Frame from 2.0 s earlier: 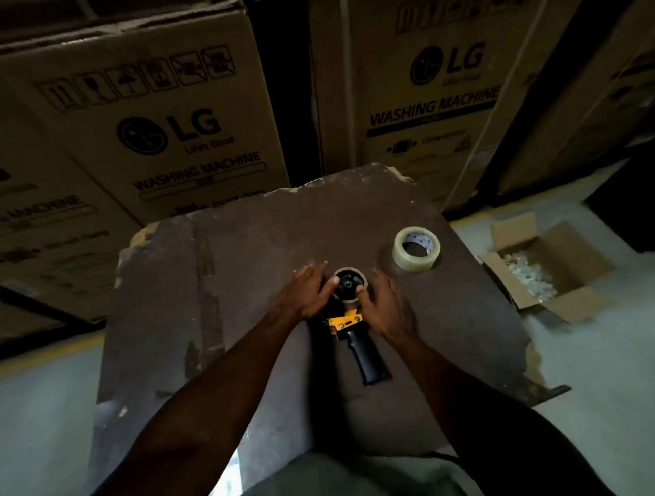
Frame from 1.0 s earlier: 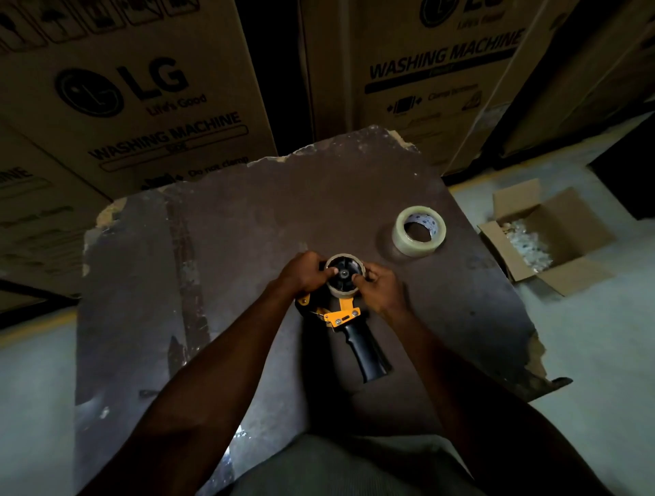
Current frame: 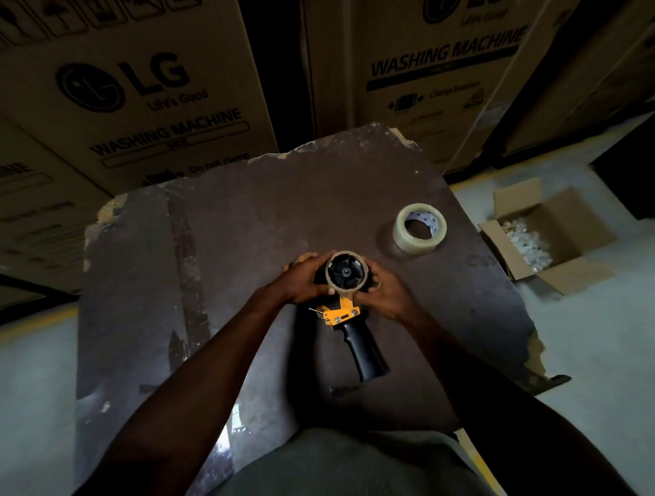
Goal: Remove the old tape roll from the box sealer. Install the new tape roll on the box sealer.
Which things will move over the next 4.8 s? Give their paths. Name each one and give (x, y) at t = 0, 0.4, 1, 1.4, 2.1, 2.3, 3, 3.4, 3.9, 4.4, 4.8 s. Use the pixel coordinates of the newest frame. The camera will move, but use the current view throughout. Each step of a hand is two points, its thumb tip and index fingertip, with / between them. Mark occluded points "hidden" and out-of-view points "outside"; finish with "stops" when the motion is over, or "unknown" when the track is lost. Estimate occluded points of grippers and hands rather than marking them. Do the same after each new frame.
orange and black tape dispenser: (342, 313) (343, 315) (349, 317) (345, 320) (356, 325) (357, 318) (352, 322) (349, 325) (343, 324) (341, 270) (335, 230)
nearly empty tape roll: (347, 271) (348, 270) (351, 268) (349, 267) (396, 290) (427, 304) (492, 340) stops
left hand: (337, 292)/(332, 251) (340, 290)/(339, 254) (342, 288)/(343, 251) (340, 286)/(338, 246) (368, 305)/(363, 275) (378, 316)/(371, 293) (362, 332)/(360, 317) (337, 338)/(333, 326) (313, 344)/(312, 333) (301, 274)/(307, 286) (292, 223)/(306, 223)
right hand: (348, 297)/(346, 259) (344, 293)/(348, 257) (348, 292)/(357, 258) (346, 291)/(356, 254) (387, 314)/(408, 272) (419, 329)/(441, 291) (476, 355)/(518, 340) (368, 349)/(383, 339) (342, 353)/(345, 356) (334, 305)/(335, 306) (324, 267)/(326, 275)

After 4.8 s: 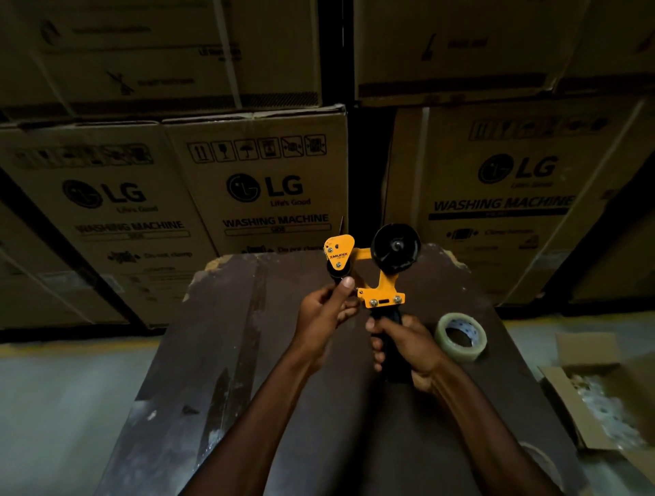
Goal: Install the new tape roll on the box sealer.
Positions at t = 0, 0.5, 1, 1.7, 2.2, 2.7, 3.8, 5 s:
orange and black tape dispenser: (381, 296) (382, 291) (385, 290) (371, 380) (366, 404) stops
full clear tape roll: (461, 336) (461, 336) (461, 336) (461, 336) (461, 336) (461, 336) (456, 330) (407, 321)
left hand: (353, 281)/(361, 287) (350, 279)/(359, 280) (354, 300)/(358, 301) (339, 366)/(337, 356) (337, 381)/(337, 370) (360, 379)/(352, 363) (455, 333)/(450, 325) (407, 296)/(401, 284)
right hand: (366, 324)/(367, 329) (363, 319)/(365, 323) (368, 319)/(368, 322) (364, 409)/(363, 417) (363, 436)/(362, 445) (389, 408)/(409, 402) (454, 346)/(472, 310) (414, 321)/(418, 306)

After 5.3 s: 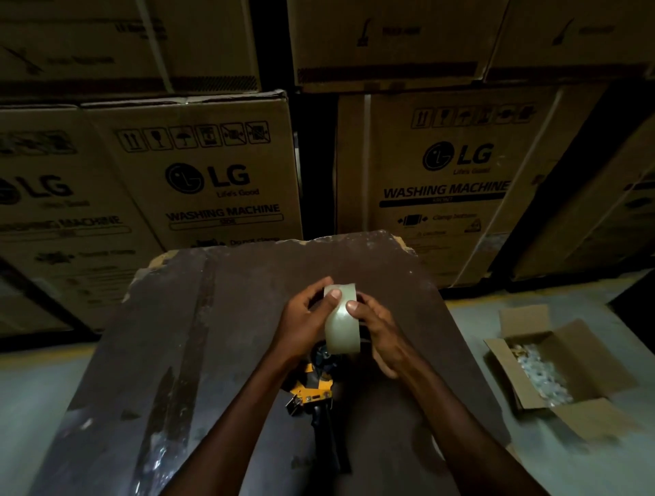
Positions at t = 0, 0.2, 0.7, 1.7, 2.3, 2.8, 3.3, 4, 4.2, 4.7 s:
full clear tape roll: (342, 318) (341, 320) (340, 312) (331, 317) (333, 330) (346, 329) (339, 335) (324, 348) stops
left hand: (335, 292)/(331, 276) (338, 293)/(337, 279) (338, 288)/(338, 275) (316, 269)/(316, 278) (306, 271)/(306, 279) (299, 279)/(303, 279) (282, 345)/(282, 341) (283, 387)/(282, 388) (283, 390)/(282, 391) (270, 366)/(271, 364)
right hand: (346, 305)/(342, 294) (344, 308)/(341, 292) (337, 302)/(339, 276) (325, 314)/(324, 287) (326, 316)/(326, 298) (337, 327)/(345, 292) (328, 350)/(340, 296) (316, 375)/(326, 315) (314, 376)/(324, 316) (313, 375)/(320, 316)

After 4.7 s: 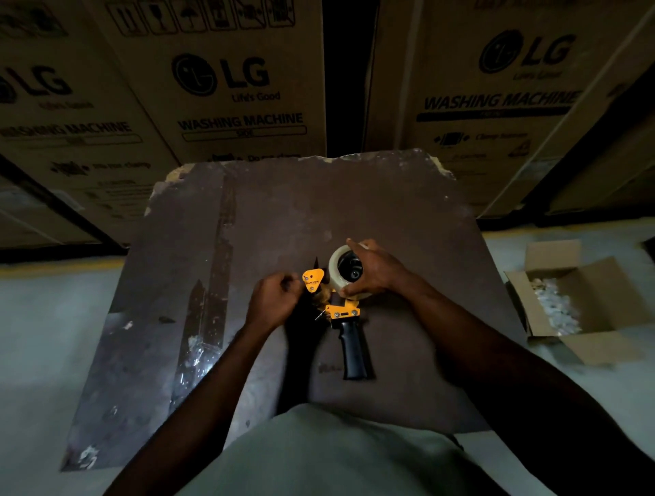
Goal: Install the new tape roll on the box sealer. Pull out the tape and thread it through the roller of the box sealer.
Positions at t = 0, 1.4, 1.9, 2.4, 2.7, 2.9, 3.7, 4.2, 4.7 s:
left hand: (299, 283)/(300, 281) (331, 262)/(336, 245) (330, 263)/(334, 249) (333, 272)/(335, 256) (335, 275)/(336, 257) (335, 276)/(338, 257) (307, 283)/(307, 274) (334, 296)/(325, 302) (338, 301)/(331, 287)
right hand: (342, 294)/(350, 238) (374, 264)/(366, 269) (372, 257)/(364, 269) (372, 272)/(364, 280) (372, 270)/(377, 292) (373, 272)/(376, 291) (371, 304)/(366, 313) (350, 323)/(350, 342) (345, 336)/(344, 342)

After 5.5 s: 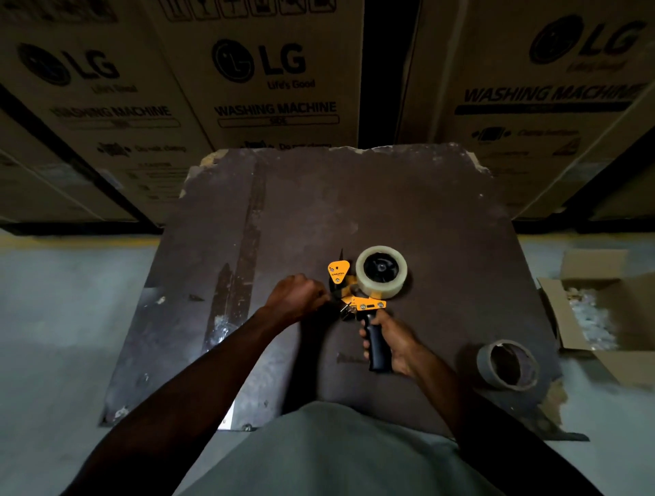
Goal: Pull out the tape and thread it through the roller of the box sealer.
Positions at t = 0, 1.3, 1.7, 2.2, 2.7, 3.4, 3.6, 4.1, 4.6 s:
orange and black tape dispenser: (365, 304) (366, 319) stops
full clear tape roll: (381, 271) (376, 283) stops
left hand: (328, 294)/(322, 293) (307, 267)/(306, 270) (325, 270)/(322, 266) (338, 269)/(339, 261) (320, 259)/(323, 252) (350, 340)/(346, 331) (346, 331)/(346, 327) (341, 312)/(334, 313) (327, 274)/(323, 291)
right hand: (369, 319)/(362, 325) (372, 332)/(366, 345) (372, 334)/(366, 345) (374, 334)/(367, 345) (373, 334)/(366, 345) (371, 333)/(366, 343) (371, 331)/(366, 344) (371, 335)/(366, 344) (365, 343)/(366, 348)

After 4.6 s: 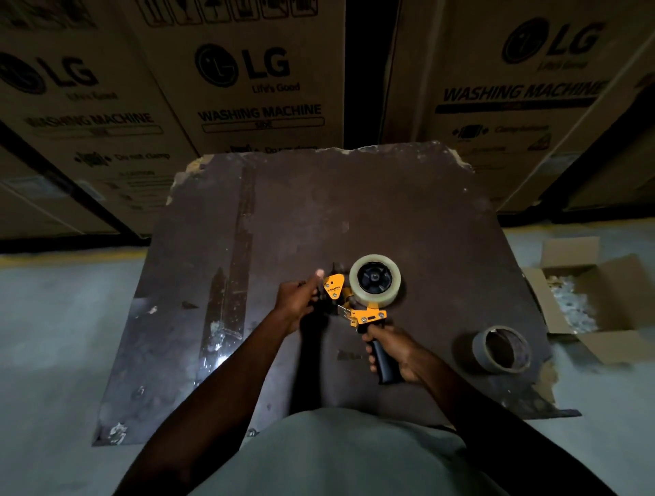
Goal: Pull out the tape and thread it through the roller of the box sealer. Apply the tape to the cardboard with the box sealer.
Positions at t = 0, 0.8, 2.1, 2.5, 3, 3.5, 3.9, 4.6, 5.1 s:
orange and black tape dispenser: (366, 315) (403, 374) (393, 405) (394, 408) (403, 419) (413, 432) (416, 433) (449, 481) outside
full clear tape roll: (375, 279) (413, 327) (384, 367) (384, 368) (393, 378) (406, 389) (405, 389) (430, 437) (436, 451)
left hand: (323, 273)/(320, 290) (347, 313)/(342, 317) (353, 394)/(354, 330) (350, 395)/(346, 337) (356, 437)/(364, 358) (347, 455)/(345, 387) (351, 437)/(360, 376) (374, 429)/(394, 402) (383, 470)/(401, 417)
right hand: (365, 338)/(366, 343) (396, 397)/(408, 406) (394, 431)/(392, 419) (399, 433)/(407, 437) (404, 447)/(404, 417) (415, 457)/(414, 424) (419, 460)/(420, 436) outside outside

